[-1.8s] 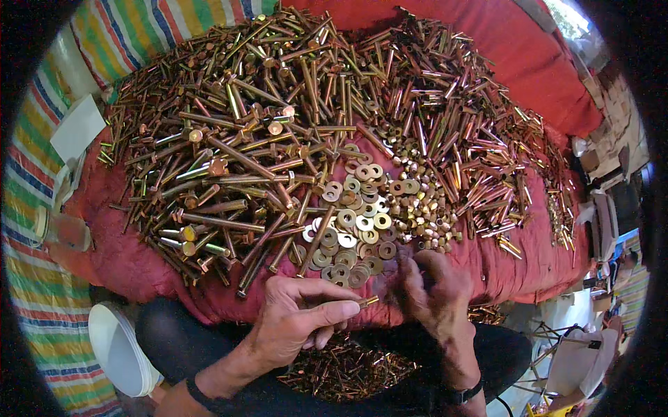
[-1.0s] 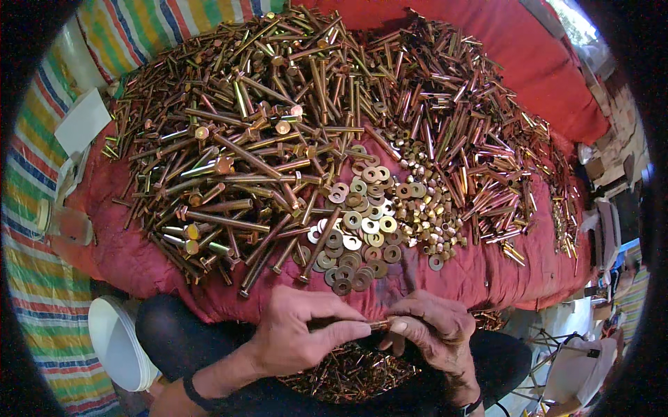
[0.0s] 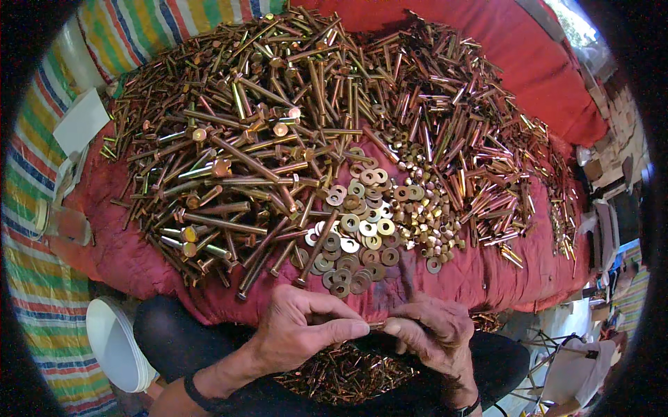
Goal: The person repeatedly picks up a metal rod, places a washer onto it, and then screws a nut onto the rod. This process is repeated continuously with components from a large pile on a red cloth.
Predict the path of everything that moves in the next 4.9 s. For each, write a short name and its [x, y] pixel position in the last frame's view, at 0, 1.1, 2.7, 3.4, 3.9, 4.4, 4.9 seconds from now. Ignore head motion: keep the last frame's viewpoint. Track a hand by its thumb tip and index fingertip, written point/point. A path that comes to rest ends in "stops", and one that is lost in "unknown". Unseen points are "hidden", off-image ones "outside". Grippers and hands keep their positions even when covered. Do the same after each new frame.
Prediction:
long hex bolt: [317, 247] [321, 229] [343, 295] [369, 317] [348, 311] [355, 314] [348, 302]
flat brass washer: hidden hidden [383, 274] [397, 308] [373, 302] hidden hidden
metal expansion sleeve: hidden hidden hidden hidden [396, 288] [383, 306] [370, 296]
left hand: [362, 327]/[361, 324] [313, 256]/[311, 239] [347, 299]/[340, 295] [376, 324]/[371, 314] [354, 312]/[352, 308] [364, 321]/[371, 300] [367, 306]/[372, 281]
right hand: [382, 338]/[388, 310] [473, 227]/[466, 209] [393, 281]/[396, 276] [481, 243]/[463, 250] [446, 246]/[412, 267] [410, 280]/[405, 278] [442, 254]/[426, 267]

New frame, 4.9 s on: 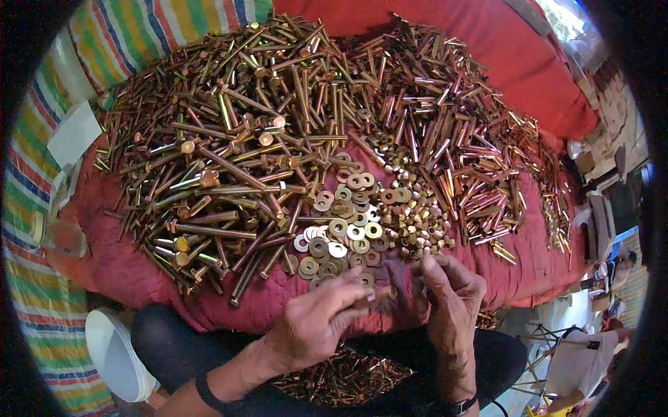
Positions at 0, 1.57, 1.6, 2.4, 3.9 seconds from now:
long hex bolt: [339, 305] [333, 329] [332, 327] [314, 298] [321, 309]
metal expansion sleeve: [361, 299] [347, 331] [345, 331] [328, 288] [335, 300]
left hand: [359, 309]/[362, 285] [320, 319]/[337, 307] [320, 318]/[336, 307] [323, 305]/[329, 290] [332, 313]/[335, 302]
right hand: [430, 254]/[416, 268] [332, 339]/[337, 310] [333, 343]/[338, 311] [396, 257]/[408, 258] [403, 273]/[408, 262]

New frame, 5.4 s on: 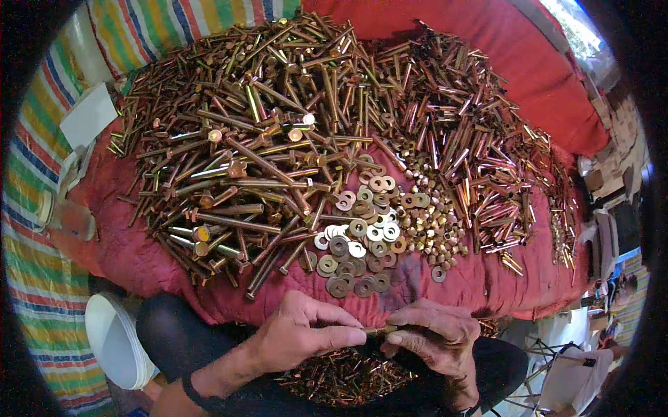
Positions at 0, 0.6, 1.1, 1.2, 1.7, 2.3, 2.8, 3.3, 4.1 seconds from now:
long hex bolt: hidden hidden hidden hidden hidden hidden hidden [303, 196] [337, 286]
left hand: [359, 338]/[359, 334] [356, 340]/[358, 330] [357, 339]/[359, 331] [360, 341]/[361, 333] [364, 338]/[365, 331] [327, 261]/[331, 245] [294, 229]/[308, 197] [290, 202]/[305, 159] [346, 277]/[348, 263]
right hand: [390, 340]/[388, 321] [389, 335]/[393, 309] [388, 335]/[398, 302] [387, 340]/[394, 306] [384, 330]/[393, 318] [471, 234]/[485, 226] [479, 236]/[487, 224] [428, 265]/[433, 250] [400, 272]/[399, 274]

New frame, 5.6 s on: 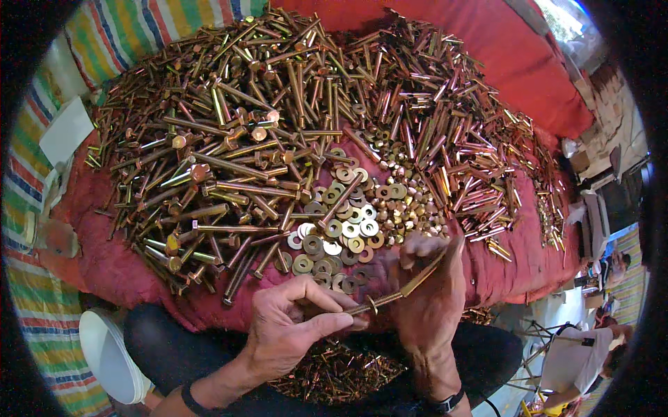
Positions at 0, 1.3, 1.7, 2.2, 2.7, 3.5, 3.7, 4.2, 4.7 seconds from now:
long hex bolt: [357, 310] [342, 312] [345, 307] [357, 312] [333, 305] [390, 277] [389, 281] [401, 288] [405, 299]
metal expansion sleeve: [422, 276] [366, 299] [366, 295] [380, 298] [355, 294] [404, 273] [402, 277] [412, 287] [416, 300]
long hex bolt: [340, 201] [340, 201] [340, 201] [340, 201] [346, 187] [503, 249] [470, 289] [458, 320] [449, 327]
left hand: [351, 319]/[343, 313] [327, 288]/[355, 294] [345, 303]/[353, 291] [364, 324]/[371, 314] [343, 317]/[344, 302] [398, 289]/[402, 272] [401, 293]/[410, 275] [436, 286]/[435, 280] [440, 307]/[415, 306]
right hand: [464, 242]/[425, 253] [332, 320]/[344, 297] [334, 314]/[344, 293] [384, 239]/[388, 225] [331, 213]/[361, 207] [502, 248]/[469, 265] [462, 297]/[443, 297] [452, 324]/[456, 308] [442, 330]/[451, 312]

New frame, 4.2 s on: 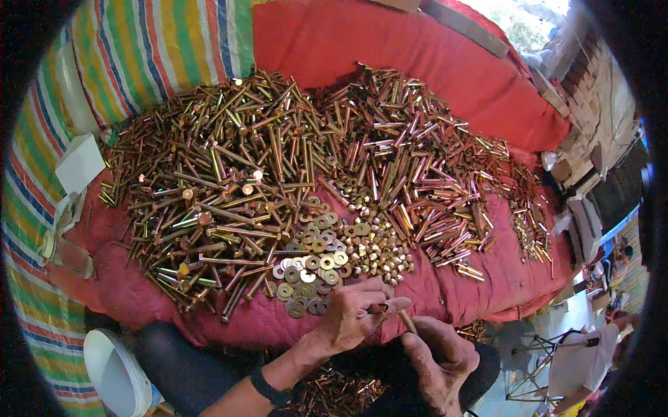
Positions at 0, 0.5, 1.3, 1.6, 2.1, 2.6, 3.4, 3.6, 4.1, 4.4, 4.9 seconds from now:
long hex bolt: [369, 309] [373, 318] [376, 320] [376, 321] [377, 320] [376, 321] [373, 314] [374, 320] [374, 315] stops
metal expansion sleeve: [379, 308] [383, 318] [388, 321] [388, 322] [388, 321] [388, 322] [382, 315] [385, 321] [384, 316] stops
left hand: [399, 306]/[400, 301] [404, 323]/[384, 324] [406, 321]/[389, 320] [404, 315]/[377, 319] [396, 314]/[378, 314] [394, 318]/[375, 316] [390, 313]/[373, 310] [393, 317]/[374, 311] [388, 313]/[375, 308] [396, 305]/[382, 305] [387, 307]/[379, 306]
right hand: [410, 334]/[415, 322] [404, 341]/[410, 325] [412, 342]/[417, 329] [410, 345]/[411, 332] [411, 340]/[415, 330] [409, 344]/[412, 329] [408, 336]/[403, 329] [402, 342]/[409, 324] [406, 334]/[405, 324] [404, 336]/[404, 328] [402, 343]/[400, 318]

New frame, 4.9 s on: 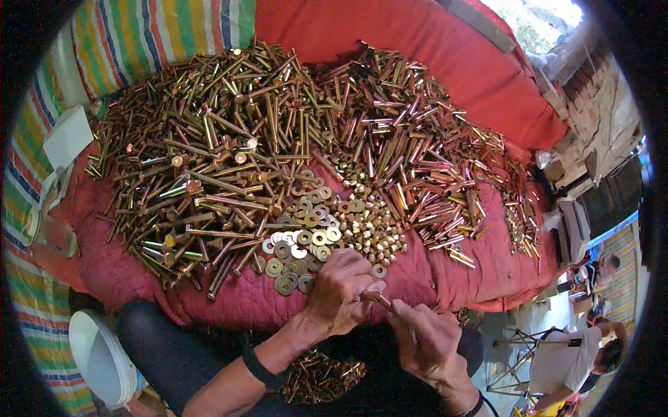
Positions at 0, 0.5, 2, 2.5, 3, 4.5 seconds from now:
long hex bolt: [361, 295] [364, 294] [352, 280] [364, 269] [357, 282] [330, 314]
metal expansion sleeve: [371, 296] [373, 296] [372, 277] hidden hidden [348, 309]
long hex bolt: [395, 312] [396, 309] [417, 285] [439, 284] [456, 283] [243, 238]
left hand: [379, 288]/[371, 287] [376, 284]/[370, 285] [377, 283]/[383, 251] [400, 286]/[394, 226] [382, 282]/[387, 247] [350, 319]/[354, 298]
right hand: [394, 325]/[394, 300] [399, 310]/[398, 315] [419, 287]/[417, 284] [444, 285]/[437, 285] [458, 283]/[453, 281] [378, 225]/[377, 213]

